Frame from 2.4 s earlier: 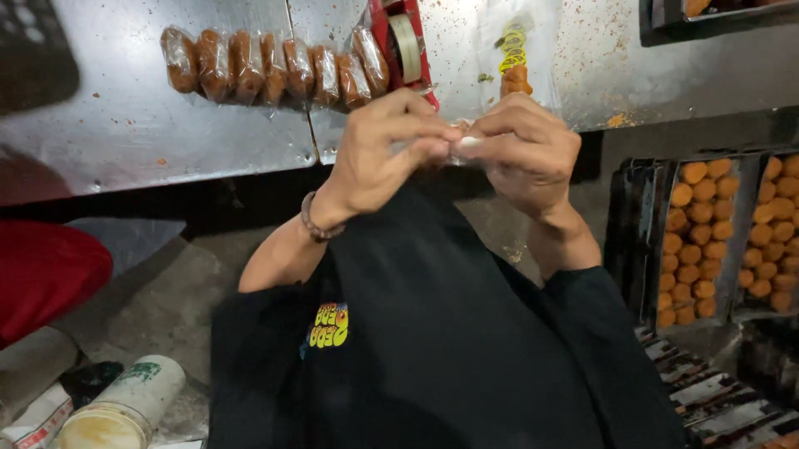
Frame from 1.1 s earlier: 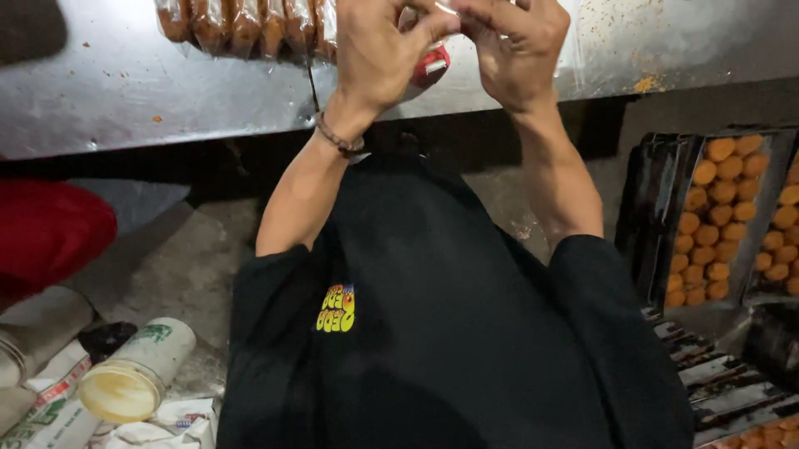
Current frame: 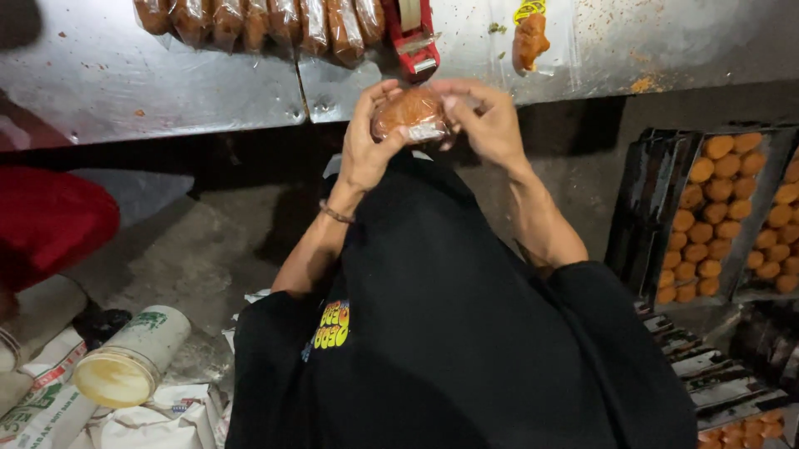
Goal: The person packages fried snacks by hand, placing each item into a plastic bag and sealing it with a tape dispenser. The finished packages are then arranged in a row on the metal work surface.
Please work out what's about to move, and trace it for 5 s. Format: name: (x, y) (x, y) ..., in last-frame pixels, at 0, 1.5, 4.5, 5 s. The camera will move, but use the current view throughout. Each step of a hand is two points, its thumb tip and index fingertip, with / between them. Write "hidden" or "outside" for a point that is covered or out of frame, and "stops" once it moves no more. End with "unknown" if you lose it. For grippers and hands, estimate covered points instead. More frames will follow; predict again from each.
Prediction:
fried snack in clear plastic bag: hidden hidden (506, 84) (461, 96)
left hand: (407, 132)/(393, 82) (405, 115)/(388, 52) (495, 120)/(516, 27) (464, 129)/(473, 61)
right hand: (448, 100)/(438, 92) (501, 147)/(451, 137) (629, 34)/outside (477, 114)/(515, 45)

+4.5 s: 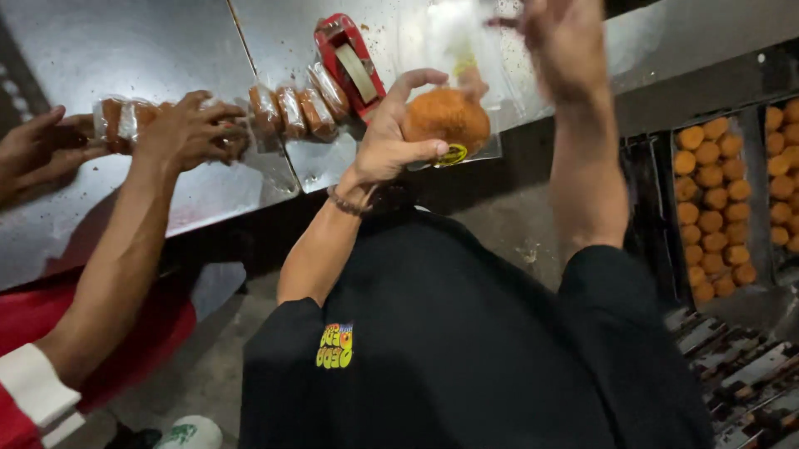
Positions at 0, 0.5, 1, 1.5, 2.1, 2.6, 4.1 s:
fried snack in clear plastic bag: (446, 121) (414, 139) (403, 170) (424, 144) (412, 130) (406, 83) (359, 148)
left hand: (445, 150)/(441, 79) (425, 164)/(417, 110) (393, 130)/(409, 142) (424, 152)/(415, 132) (401, 111)/(397, 102) (404, 105)/(395, 80) (359, 141)/(348, 84)
right hand: (514, 61)/outside (430, 149)/(443, 91) (423, 159)/(420, 142) (445, 130)/(468, 128) (422, 108)/(415, 99) (413, 92)/(416, 82) (380, 94)/(383, 100)

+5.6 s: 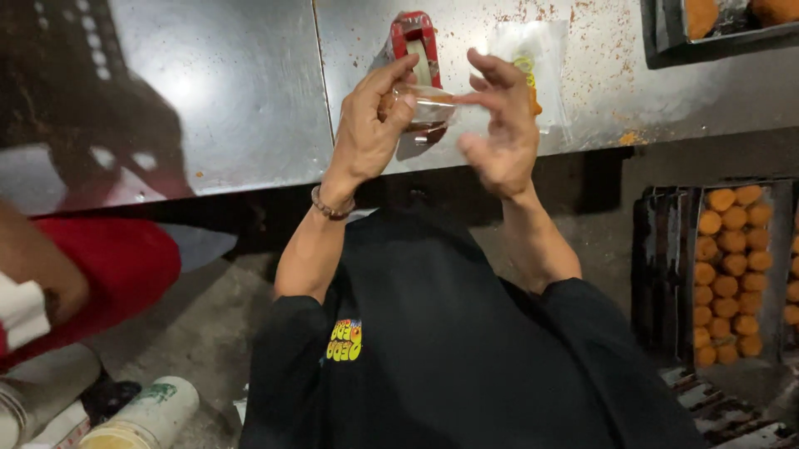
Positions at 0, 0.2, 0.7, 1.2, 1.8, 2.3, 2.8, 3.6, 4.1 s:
fried snack in clear plastic bag: (422, 107) (424, 102) (359, 120) (382, 69) stops
fried snack in clear plastic bag: hidden hidden outside outside outside outside outside (565, 144) (570, 193)
left hand: (414, 97)/(413, 54) (412, 97)/(410, 54) (360, 131)/(350, 110) (397, 99)/(365, 59) outside outside outside (512, 149)/(525, 102) (538, 215)/(565, 155)
right hand: (456, 137)/(453, 86) (422, 129)/(422, 86) (392, 138)/(395, 87) (471, 110)/(489, 77) (496, 149)/(512, 130) (499, 205)/(516, 194) (445, 127)/(488, 87) (517, 173)/(588, 160) (545, 224)/(650, 143)

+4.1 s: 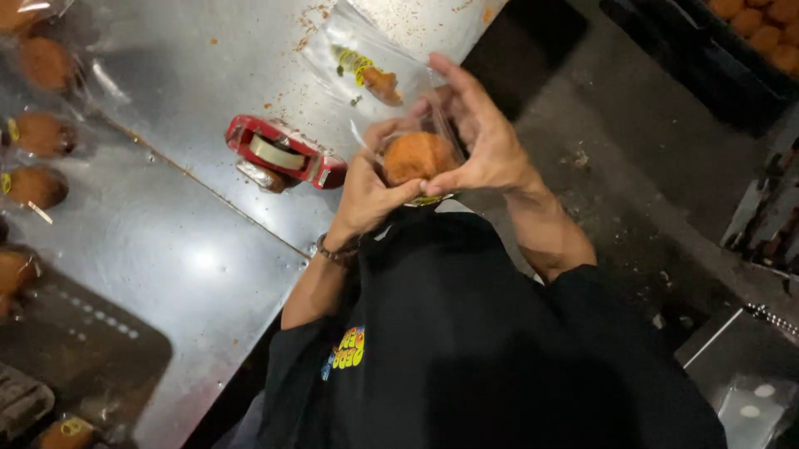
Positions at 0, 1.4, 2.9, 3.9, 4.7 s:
fried snack in clear plastic bag: (418, 160) outside outside outside (641, 207)
left hand: (429, 184)/(405, 120) (733, 200)/outside outside outside (624, 216)/(625, 203)
right hand: (428, 195)/(436, 62) (790, 198)/(793, 199) outside outside (640, 207)/(658, 191)

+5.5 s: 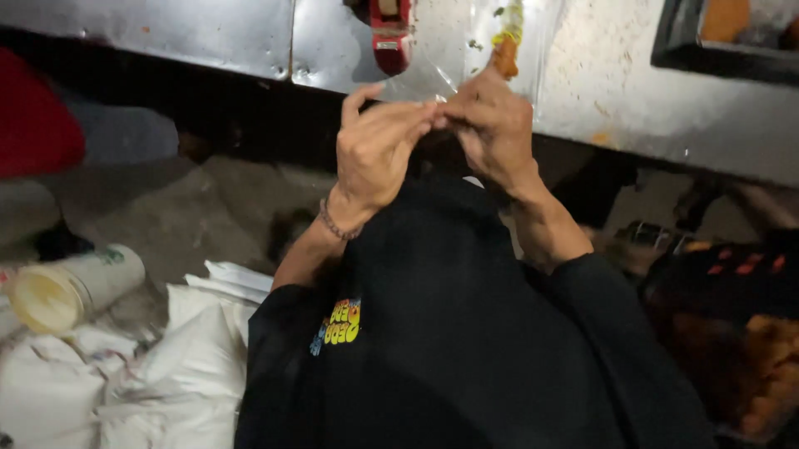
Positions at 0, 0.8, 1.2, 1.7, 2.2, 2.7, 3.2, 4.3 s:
fried snack in clear plastic bag: (433, 115) (395, 7) (381, 33) (341, 72) (353, 63) (352, 61) (348, 35) (316, 16)
left hand: (424, 124)/(429, 105) (389, 33)/(392, 15) (374, 68)/(371, 63) (334, 75)/(357, 46) (355, 60)/(380, 6) (351, 56)/(377, 8) (350, 54)/outside (326, 35)/(305, 12)
right hand: (438, 117)/(434, 104) (404, 39)/(400, 17) (395, 73)/(412, 42) (402, 74)/(402, 64) (399, 14)/(403, 24) (398, 65)/(401, 67) (391, 63)/(363, 45) (370, 67)/(384, 7)

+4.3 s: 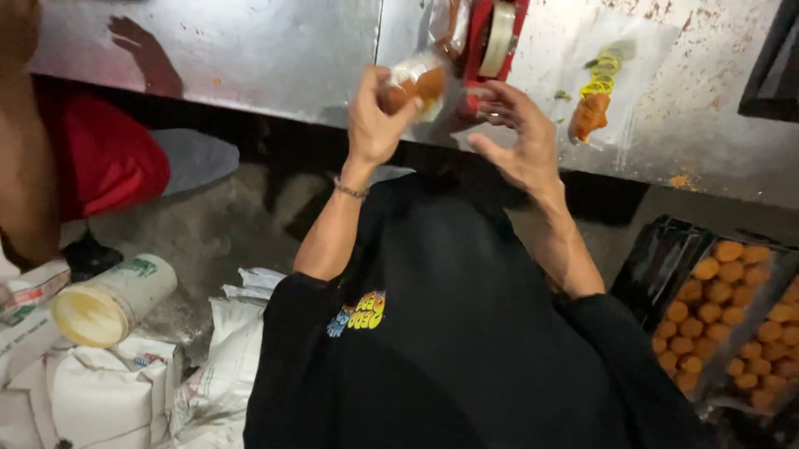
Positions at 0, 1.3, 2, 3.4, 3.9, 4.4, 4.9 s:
fried snack in clear plastic bag: (415, 87) outside stops
fried snack in clear plastic bag: hidden outside (525, 145) (504, 178) (526, 153) (500, 135) (510, 89)
left hand: (417, 100)/(394, 77) outside (511, 184)/(536, 102) (531, 152)/(527, 156) (517, 146)/(530, 134) (496, 129)/(510, 118) (521, 87)/(527, 43)
right hand: (470, 140)/(492, 84) (400, 84)/(446, 11) (494, 181)/(587, 97) (532, 199)/(537, 188) (542, 154)/(575, 165) (517, 140)/(519, 124) (528, 88)/(537, 76)

